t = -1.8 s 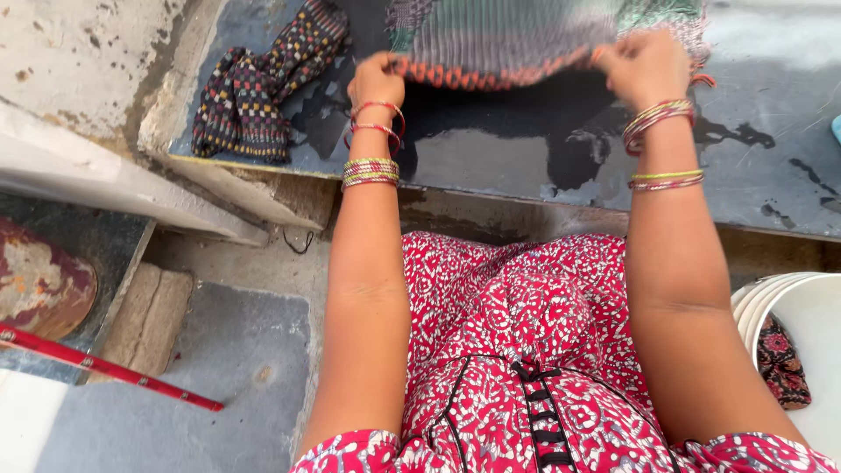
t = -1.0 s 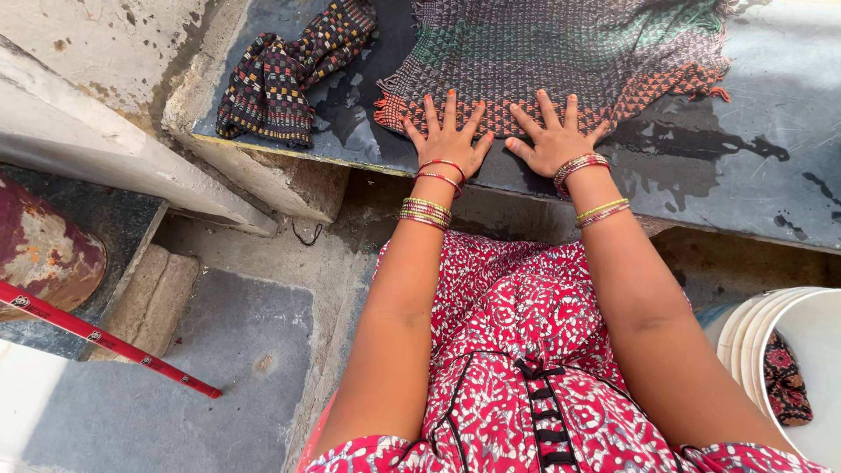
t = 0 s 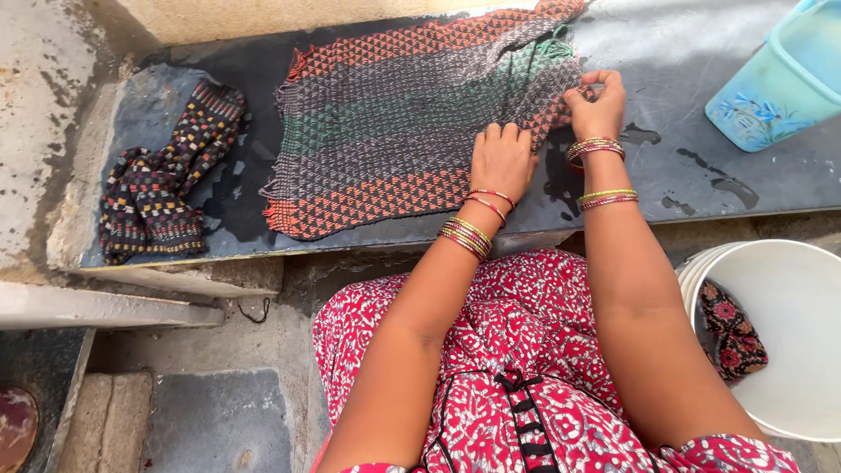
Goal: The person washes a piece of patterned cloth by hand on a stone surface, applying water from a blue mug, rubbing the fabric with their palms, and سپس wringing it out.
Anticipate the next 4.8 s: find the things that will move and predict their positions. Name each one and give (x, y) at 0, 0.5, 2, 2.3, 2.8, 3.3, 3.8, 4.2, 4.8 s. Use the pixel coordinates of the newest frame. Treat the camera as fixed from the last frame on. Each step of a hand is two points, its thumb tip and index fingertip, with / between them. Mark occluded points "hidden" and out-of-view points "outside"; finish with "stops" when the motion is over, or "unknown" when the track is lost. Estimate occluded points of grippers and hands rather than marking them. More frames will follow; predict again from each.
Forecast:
orange, grey and green striped woven cloth: (420, 121) (454, 127) (460, 135) (460, 135) (460, 135) (460, 135) (465, 121) (455, 95) (447, 92)
light blue plastic mug: (781, 81) (781, 81) (551, 63) (503, 64) (675, 80) (747, 91) (703, 94) (703, 94) hidden
left hand: (535, 157)/(527, 139) (613, 184)/(609, 170) (407, 58)/(396, 49) (398, 66)/(397, 68) (666, 40)/(668, 41) (722, 86)/(689, 40) (433, 145)/(403, 113) (386, 165)/(356, 127) (357, 134)/(321, 110)
right hand: (567, 94)/(586, 79) (728, 90)/(802, 50) (547, 77)/(527, 75) (517, 92)/(499, 95) (706, 72)/(699, 56) (748, 95)/(751, 68) (450, 114)/(456, 96) (346, 145)/(342, 115) (343, 187)/(323, 149)

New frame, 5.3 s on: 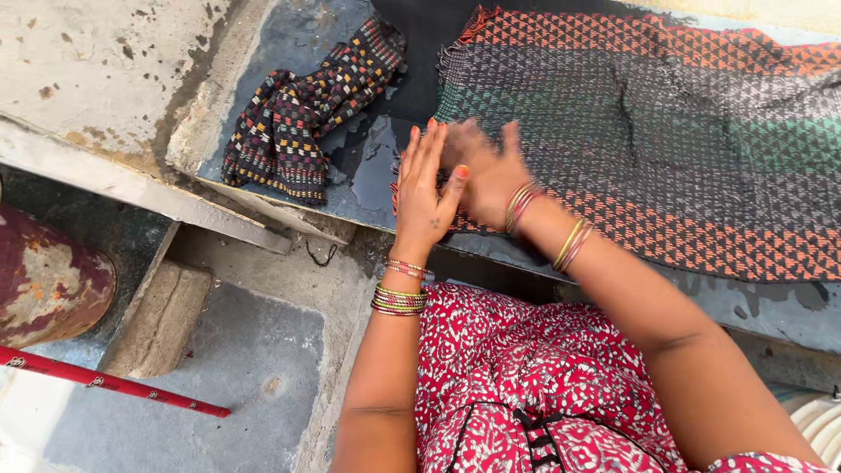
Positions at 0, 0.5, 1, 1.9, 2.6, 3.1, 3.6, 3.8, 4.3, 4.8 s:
orange, grey and green striped woven cloth: (637, 138) (607, 137) (610, 141) (625, 160) (593, 165) (587, 164) (614, 168) (624, 172) (637, 175) (643, 176)
left hand: (466, 171)/(442, 128) (464, 167)/(438, 121) (434, 168)/(415, 126) (416, 173)/(422, 147) (396, 192)/(397, 161) (392, 199)/(391, 161) (416, 196)/(413, 161) (437, 197)/(434, 167) (490, 215)/(476, 185) (501, 209)/(486, 172)
right hand: (461, 189)/(448, 146) (479, 106)/(485, 67) (499, 85)/(502, 47) (438, 212)/(435, 165) (423, 214)/(405, 183) (416, 223)/(401, 181) (468, 173)/(489, 130) (443, 216)/(427, 174) (498, 192)/(527, 151) (595, 187)/(629, 149)

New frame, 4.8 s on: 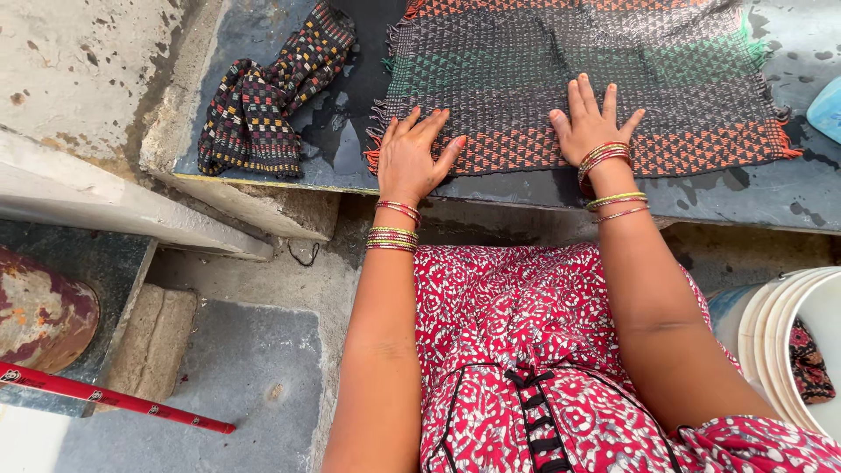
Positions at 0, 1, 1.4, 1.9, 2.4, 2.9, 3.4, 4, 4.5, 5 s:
orange, grey and green striped woven cloth: (578, 79) (588, 78) (594, 88) (589, 79) (579, 76) (559, 76) (547, 78) (535, 73) (539, 79) (560, 75)
left hand: (463, 138)/(445, 109) (493, 117)/(471, 80) (430, 113)/(421, 80) (426, 93)/(408, 68) (425, 94)/(406, 68) (424, 95)/(404, 69) (422, 96)/(401, 69) (419, 93)/(400, 64) (425, 81)/(395, 48) (429, 86)/(407, 59)
right hand: (545, 111)/(569, 75) (500, 112)/(507, 76) (439, 117)/(445, 91) (501, 16)/outside (476, 13)/outside (401, 9)/outside (400, 25)/outside (409, 4)/outside (402, 73)/(396, 35) (418, 55)/(424, 23)

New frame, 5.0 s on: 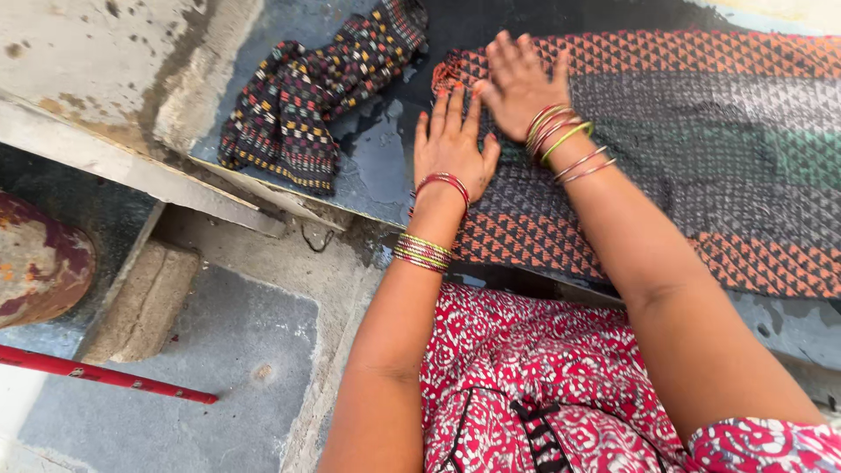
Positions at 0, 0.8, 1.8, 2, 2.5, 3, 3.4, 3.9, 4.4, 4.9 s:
orange, grey and green striped woven cloth: (650, 158) (647, 160) (656, 178) (667, 178) (668, 185) (664, 186) (662, 191) (661, 181) (658, 185) (650, 179)
left hand: (493, 137)/(473, 96) (485, 141)/(472, 98) (521, 156)/(510, 119) (547, 188)/(536, 147) (527, 180)/(523, 167) (524, 170)/(519, 162) (522, 167)/(516, 159) (640, 249)/(629, 196) (551, 226)/(569, 170) (582, 218)/(570, 170)
right hand: (485, 89)/(499, 48) (611, 49)/(642, 17) (492, 193)/(502, 136) (605, 166)/(620, 129) (544, 194)/(560, 151) (547, 192)/(577, 156) (664, 203)/(698, 170) (688, 221)/(711, 182) (546, 219)/(561, 177) (587, 196)/(617, 163)

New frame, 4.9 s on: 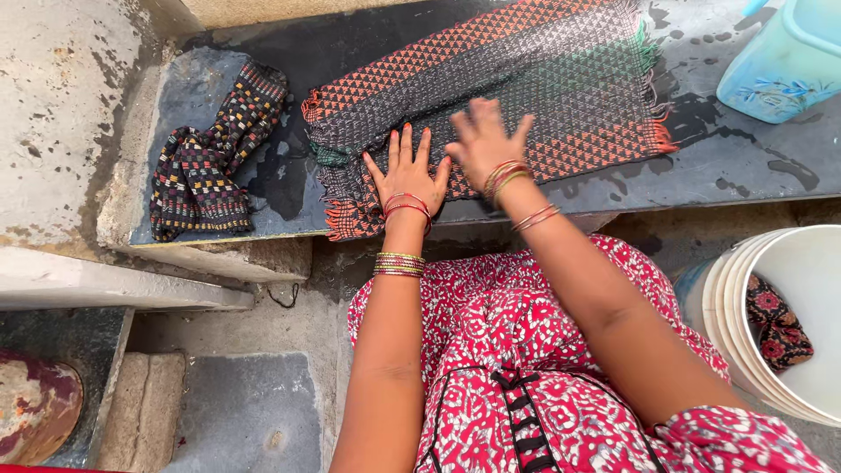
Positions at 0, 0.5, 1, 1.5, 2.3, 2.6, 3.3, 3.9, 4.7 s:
orange, grey and green striped woven cloth: (486, 112) (480, 117) (468, 117) (468, 106) (457, 123) (453, 124) (459, 112) (459, 123) (458, 122)
left hand: (447, 161)/(425, 131) (434, 159)/(422, 135) (426, 157)/(410, 131) (587, 123)/(587, 94) (530, 183)/(511, 133) (511, 180)/(480, 118) (480, 144)/(426, 112) (491, 93)/(455, 50) (457, 139)/(405, 103)
right hand: (453, 147)/(465, 113) (479, 141)/(504, 105) (581, 120)/(603, 90) (591, 112)/(613, 78) (545, 85)/(562, 51) (478, 153)/(473, 121) (450, 143)/(436, 111) (462, 85)/(464, 48) (385, 109)/(383, 81)

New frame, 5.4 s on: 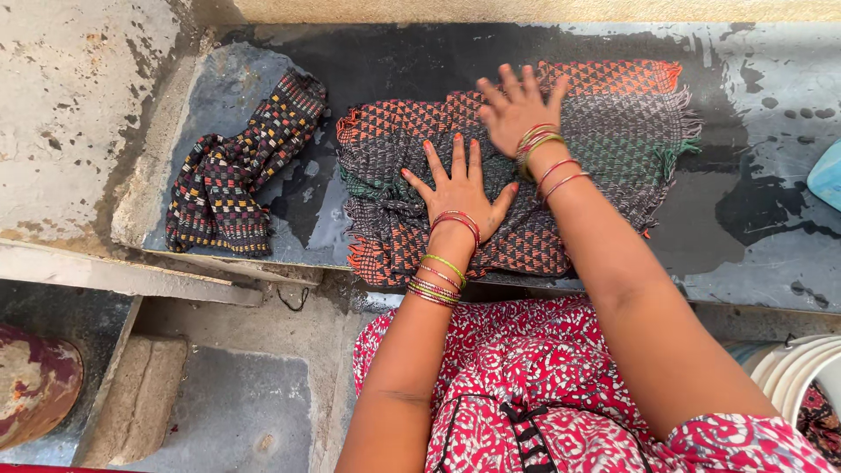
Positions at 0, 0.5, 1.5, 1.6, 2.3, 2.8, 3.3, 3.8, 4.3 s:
orange, grey and green striped woven cloth: (513, 177) (515, 177) (515, 178) (512, 179) (484, 190) (477, 195) (476, 196) (491, 191) (487, 183)
left hand: (514, 189)/(470, 140) (512, 194)/(450, 140) (510, 182)/(461, 139) (508, 173)/(465, 132) (492, 182)/(480, 135) (491, 182)/(476, 144) (488, 186)/(477, 147) (491, 184)/(480, 144) (491, 182)/(482, 142)
right hand: (484, 110)/(482, 83) (454, 141)/(445, 115) (529, 129)/(548, 95) (512, 135)/(533, 100) (474, 137)/(456, 121) (505, 104)/(518, 73) (514, 105)/(534, 71) (558, 85)/(585, 54) (527, 82)/(543, 52)

